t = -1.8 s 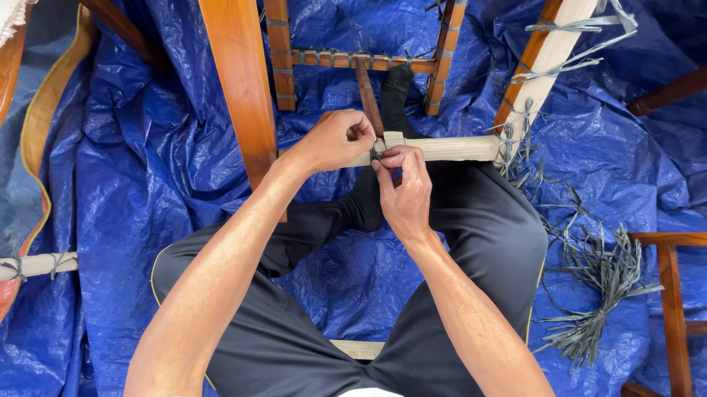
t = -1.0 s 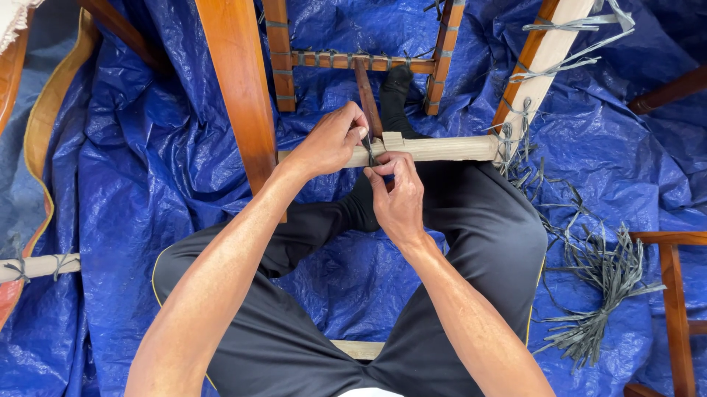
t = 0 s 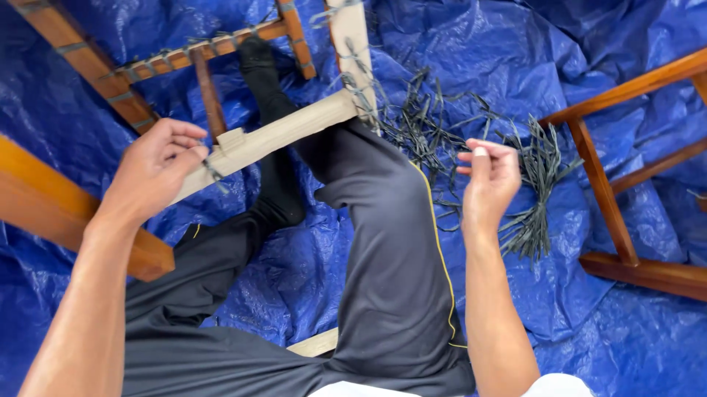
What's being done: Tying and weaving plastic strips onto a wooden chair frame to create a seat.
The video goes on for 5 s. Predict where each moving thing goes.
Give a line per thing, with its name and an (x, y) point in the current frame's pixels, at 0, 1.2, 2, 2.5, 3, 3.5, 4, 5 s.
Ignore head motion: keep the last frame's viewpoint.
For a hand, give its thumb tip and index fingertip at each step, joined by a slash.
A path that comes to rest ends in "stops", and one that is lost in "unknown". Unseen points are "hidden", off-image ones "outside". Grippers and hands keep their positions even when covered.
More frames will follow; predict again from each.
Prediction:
grey plastic strip: hidden (462, 184) (217, 273) (205, 229) (170, 206) (128, 182) (112, 167) (174, 167)
left hand: (205, 152)/(203, 137) (188, 146)/(191, 136) (158, 189)/(147, 180) (163, 156)/(166, 171) (130, 162)/(126, 168) (108, 193)/(107, 195) (134, 172)/(124, 175) (139, 152)/(138, 156)
right hand: (475, 149)/(473, 146) (476, 163)/(468, 159) (203, 223)/(193, 227) (183, 183)/(180, 195) (189, 226)/(180, 235) (144, 151)/(144, 170) (87, 128)/(94, 136) (172, 189)/(186, 162)

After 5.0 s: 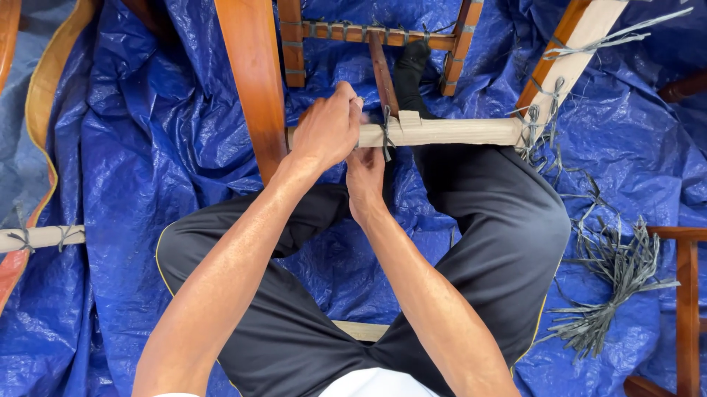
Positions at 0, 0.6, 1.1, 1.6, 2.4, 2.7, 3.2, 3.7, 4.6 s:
grey plastic strip: (361, 124) (356, 138) (350, 140) (352, 133) (357, 144) (359, 140) (360, 158) (360, 148) (359, 133)
left hand: (357, 100)/(348, 102) (352, 88)/(349, 98) (352, 154)/(354, 157) (352, 147)/(355, 148) (351, 192)/(358, 188) (354, 131)/(359, 136) (351, 147)/(356, 134) (343, 129)/(353, 145) (340, 157)/(341, 164)
right hand: (346, 140)/(360, 123) (356, 165)/(344, 177) (353, 182)/(353, 184) (369, 142)/(361, 130) (363, 122)/(363, 122) (361, 144)/(356, 137) (361, 142)/(363, 142) (358, 139)/(359, 135) (372, 105)/(378, 104)

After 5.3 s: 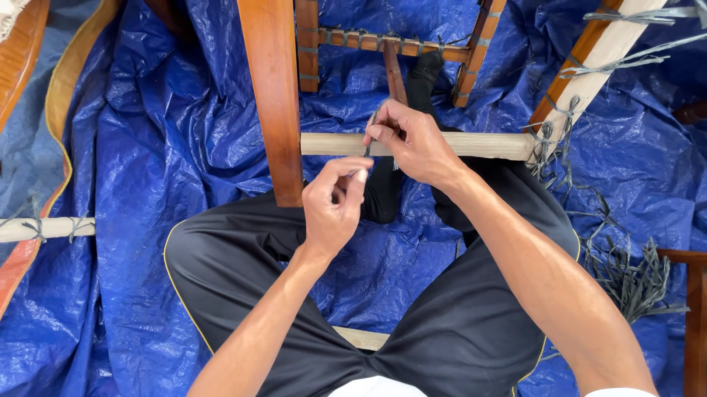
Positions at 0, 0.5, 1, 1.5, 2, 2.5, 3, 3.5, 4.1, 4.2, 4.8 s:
grey plastic strip: (369, 143) (372, 120) (367, 141) (369, 148) (371, 147) (371, 148) (368, 148) (367, 161) (366, 161) (368, 159) (366, 150)
left hand: (358, 168)/(358, 170) (366, 123)/(360, 121) (351, 131)/(359, 102) (363, 142)/(354, 116) (363, 136)/(364, 129) (356, 130)/(351, 127) (352, 126)/(356, 117) (359, 126)/(361, 123) (366, 129)/(366, 121) (368, 129)/(369, 122) (378, 143)/(379, 138)
right hand: (371, 127)/(374, 132) (371, 136)/(372, 140) (370, 140)/(373, 145) (374, 144)/(374, 132) (373, 141)/(380, 133) (377, 158)/(388, 149) (397, 160)/(400, 138) (598, 250)/(596, 248) (544, 254)/(550, 248) (542, 256)/(549, 251) (650, 307)/(643, 305)

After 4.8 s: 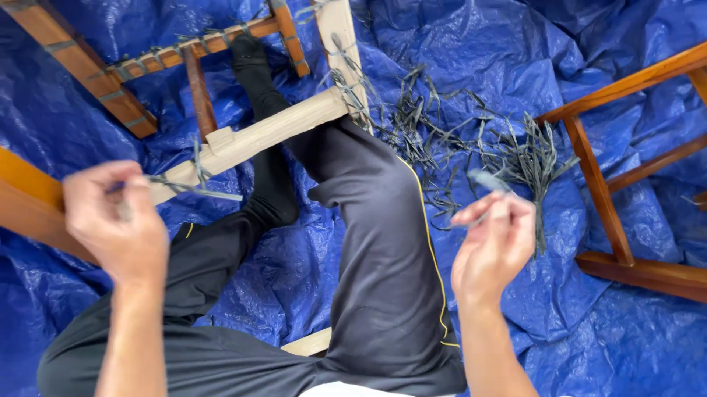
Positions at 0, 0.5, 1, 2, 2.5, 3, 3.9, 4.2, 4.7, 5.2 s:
grey plastic strip: (486, 185) (256, 260) (167, 280) (88, 155) (110, 184) (132, 211) (113, 203) (107, 200) (52, 246) (98, 204)
left hand: (143, 177)/(139, 172) (215, 283)/(222, 265) (127, 268)/(126, 250) (153, 221)/(125, 205) (153, 191)/(166, 183) (107, 239)/(120, 247) (143, 161)/(145, 158) (70, 204)/(68, 202) (51, 230)/(56, 228) (126, 254)/(129, 248)
right hand: (496, 202)/(492, 202) (232, 324)/(238, 321) (251, 314)/(251, 325) (85, 149)/(95, 148) (75, 173)/(97, 161) (168, 245)/(169, 250) (169, 130)/(162, 138) (171, 223)/(175, 227) (89, 220)/(71, 214) (66, 167)/(69, 160)

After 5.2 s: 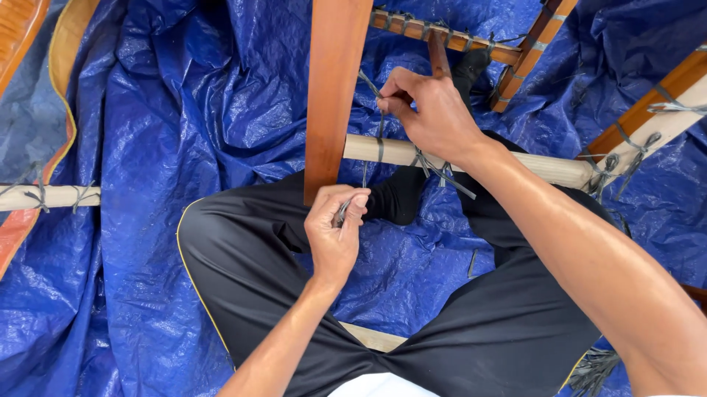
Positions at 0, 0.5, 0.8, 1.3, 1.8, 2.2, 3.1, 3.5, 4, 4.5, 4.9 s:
grey plastic strip: (379, 146) (387, 147) (383, 156) (382, 165) (376, 146) (383, 150) (386, 134) (382, 151) (373, 139) (386, 135) (385, 152)
left hand: (367, 197)/(367, 192) (385, 195)/(394, 193) (367, 213)/(371, 210) (369, 138)/(370, 137) (372, 149)/(378, 133) (378, 150)/(380, 147) (389, 176)/(386, 176) (374, 173)/(374, 178) (394, 125)/(390, 126) (382, 154)/(378, 137) (373, 166)/(373, 159)
right hand: (383, 103)/(388, 99) (391, 108)/(398, 112) (391, 132)/(393, 132) (382, 157)/(384, 157) (398, 152)/(389, 141) (401, 151)/(392, 140) (382, 134)/(389, 131) (389, 127)/(393, 128) (381, 143)/(378, 138) (382, 136)/(382, 145) (385, 136)/(385, 146)

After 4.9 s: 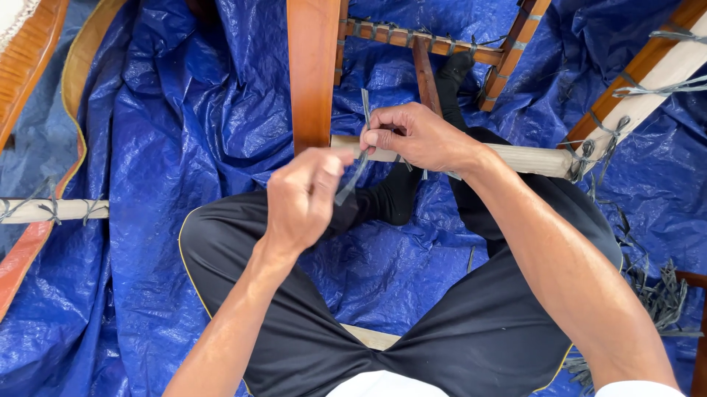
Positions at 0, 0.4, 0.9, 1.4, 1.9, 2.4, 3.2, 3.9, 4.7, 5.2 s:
grey plastic strip: hidden hidden hidden hidden hidden hidden hidden hidden (529, 216) (602, 274)
left hand: (351, 166)/(351, 159) (358, 151)/(354, 116) (360, 148)/(347, 135) (346, 137)/(353, 120) (353, 147)/(350, 145) (347, 159)/(342, 159) (352, 172)/(347, 150) (331, 183)/(326, 173) (355, 180)/(350, 170) (370, 177)/(368, 162)
right hand: (365, 138)/(367, 148) (367, 149)/(366, 146) (368, 150)/(365, 139) (367, 144)/(372, 136) (369, 142)/(372, 133) (373, 121)/(379, 120) (504, 97)/(517, 64) (548, 260)/(547, 254) (533, 220)/(535, 217) (633, 272)/(652, 269)

